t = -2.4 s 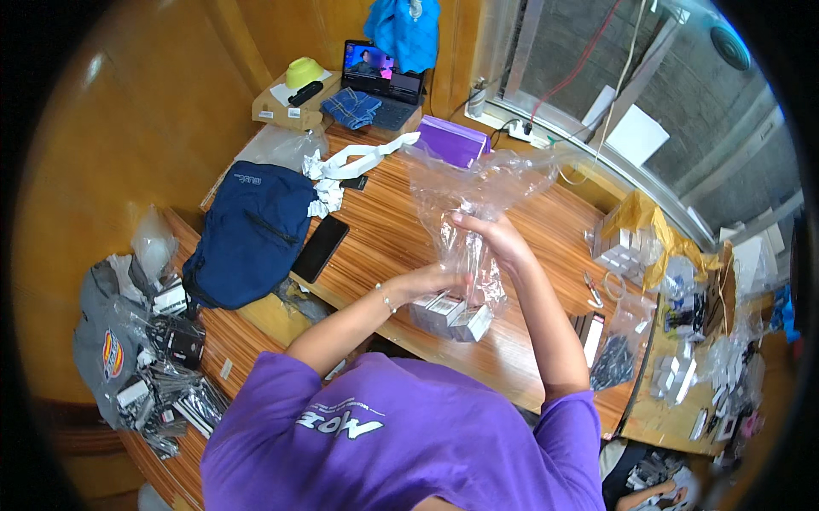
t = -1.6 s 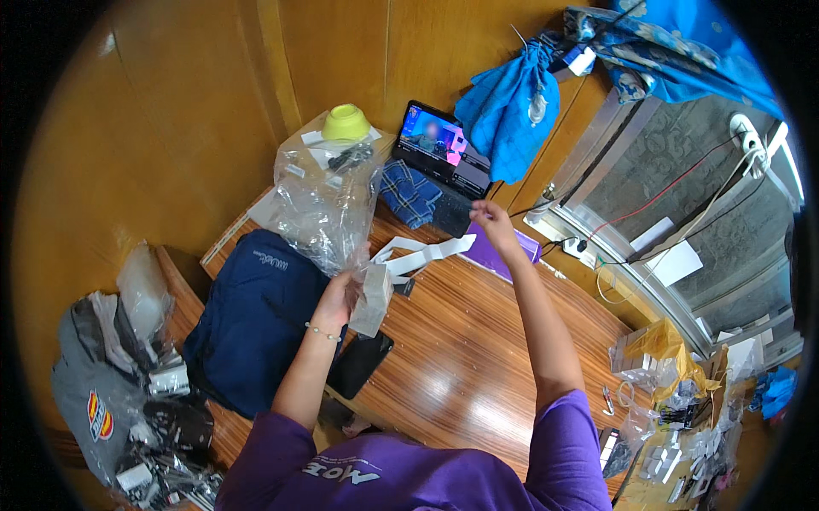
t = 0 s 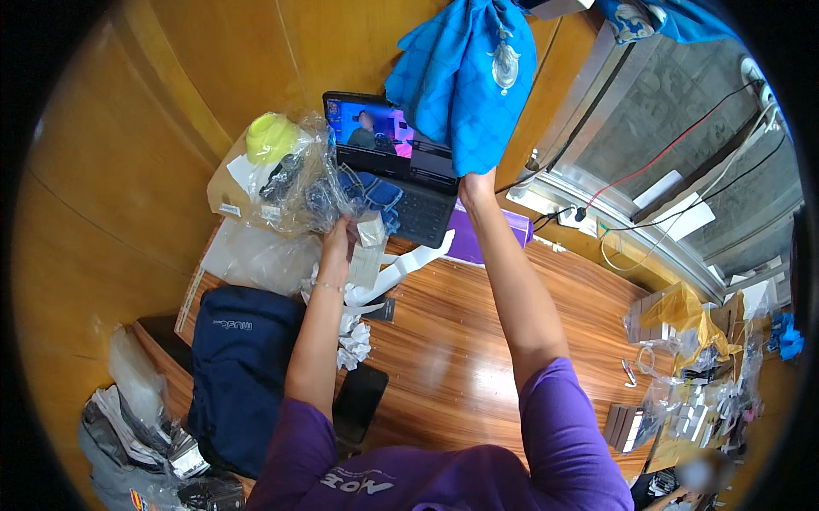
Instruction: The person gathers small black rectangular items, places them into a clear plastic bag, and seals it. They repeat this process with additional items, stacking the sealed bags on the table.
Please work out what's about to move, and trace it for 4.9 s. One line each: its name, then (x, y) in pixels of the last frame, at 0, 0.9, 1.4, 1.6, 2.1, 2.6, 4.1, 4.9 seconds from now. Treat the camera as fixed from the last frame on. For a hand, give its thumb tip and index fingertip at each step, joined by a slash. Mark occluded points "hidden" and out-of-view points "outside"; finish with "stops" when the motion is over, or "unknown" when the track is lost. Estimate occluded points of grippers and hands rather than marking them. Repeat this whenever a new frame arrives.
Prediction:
clear plastic bag with stacks of tags: (335, 211) (510, 302) (546, 310) (542, 323) (353, 316) (328, 214) (340, 212) (339, 209)
tablet with keyboard case: (394, 164) (580, 278) (584, 271) stops
blue plaid cloth: (365, 195) (553, 303) (561, 299) (561, 304) (555, 293) stops
small bag of round buns: hidden hidden hidden hidden hidden (383, 217) (394, 209) (452, 286)
long cardboard box with flaps: (381, 190) (381, 190) (381, 190) (381, 190) (387, 187) (393, 208) (379, 203) (379, 203)
left hand: (346, 216)/(353, 219) (521, 312)/(523, 309) (553, 321)/(558, 326) (548, 339)/(556, 341) (374, 335)/(382, 326) (333, 220)/(349, 213) (346, 232)/(351, 227) (344, 228)/(350, 224)
right hand: (478, 131)/(480, 123) (645, 285)/(639, 281) (645, 273)/(638, 265) (643, 273)/(638, 269) (418, 206)/(424, 181) (404, 254)/(391, 233) (405, 190)/(410, 188) (478, 268)/(482, 263)

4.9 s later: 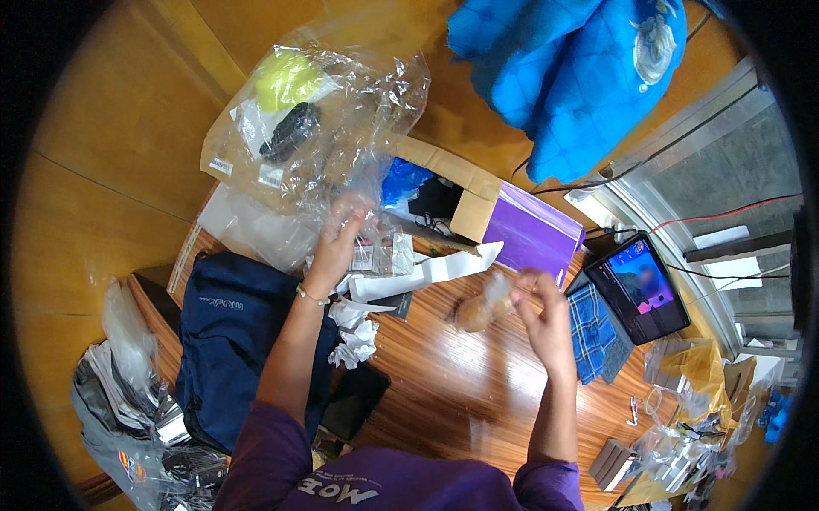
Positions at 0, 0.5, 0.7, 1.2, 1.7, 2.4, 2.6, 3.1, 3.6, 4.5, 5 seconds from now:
clear plastic bag with stacks of tags: (356, 185) (361, 176) (324, 175) (240, 255) (218, 263) (252, 247) (323, 198) (355, 168) (359, 175) (363, 169) (359, 167)
black tags with barcode label: (394, 304) (394, 304) (394, 304) (372, 285) (360, 280) (457, 179) (459, 169) (420, 187) (431, 171) (427, 161) hidden
long white backing paper strip: (429, 272) (424, 273) (423, 268) (435, 297) (423, 299) stops
left hand: (360, 210)/(368, 204) (368, 192)/(379, 186) (332, 191)/(348, 181) (253, 270)/(260, 248) (235, 276)/(238, 253) (260, 258)/(275, 241) (332, 213)/(347, 202) (356, 199)/(363, 188) (358, 204)/(366, 195) (361, 199)/(367, 187) (357, 197)/(367, 189)
right hand: (518, 293)/(524, 286) (399, 286)/(386, 272) (398, 275)/(386, 261) (387, 303)/(386, 268) (384, 289)/(378, 274) (471, 199)/(474, 176) (483, 179)/(473, 154) (452, 195)/(443, 182) (450, 166)/(448, 159) (437, 166)/(429, 158) (437, 171)/(429, 154)

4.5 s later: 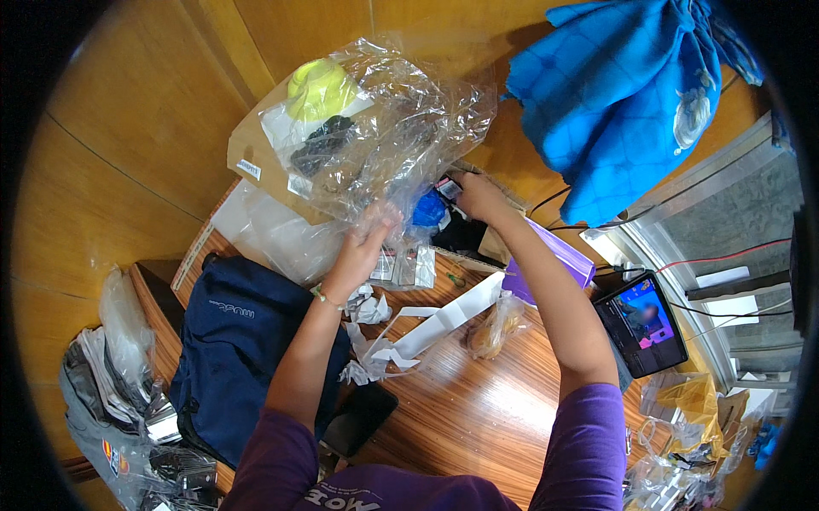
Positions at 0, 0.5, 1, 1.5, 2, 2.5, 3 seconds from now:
clear plastic bag with stacks of tags: (390, 192) (387, 189) (381, 188) (360, 113) (453, 146) (481, 176) (462, 195)
crumpled blue plastic bag: (429, 208) (429, 208) (428, 195) (493, 228) (511, 221) (516, 228) (522, 229)
left hand: (386, 222)/(393, 210) (382, 219)/(392, 212) (373, 217)/(381, 208) (386, 124)/(399, 108) (466, 168)/(467, 158) (480, 193)/(469, 131) (476, 210)/(453, 207)
right hand: (459, 195)/(451, 185) (458, 199)/(451, 181) (429, 195)/(419, 179) (513, 234)/(493, 225) (524, 237)/(502, 213) (519, 233)/(513, 220) (527, 231)/(521, 211)

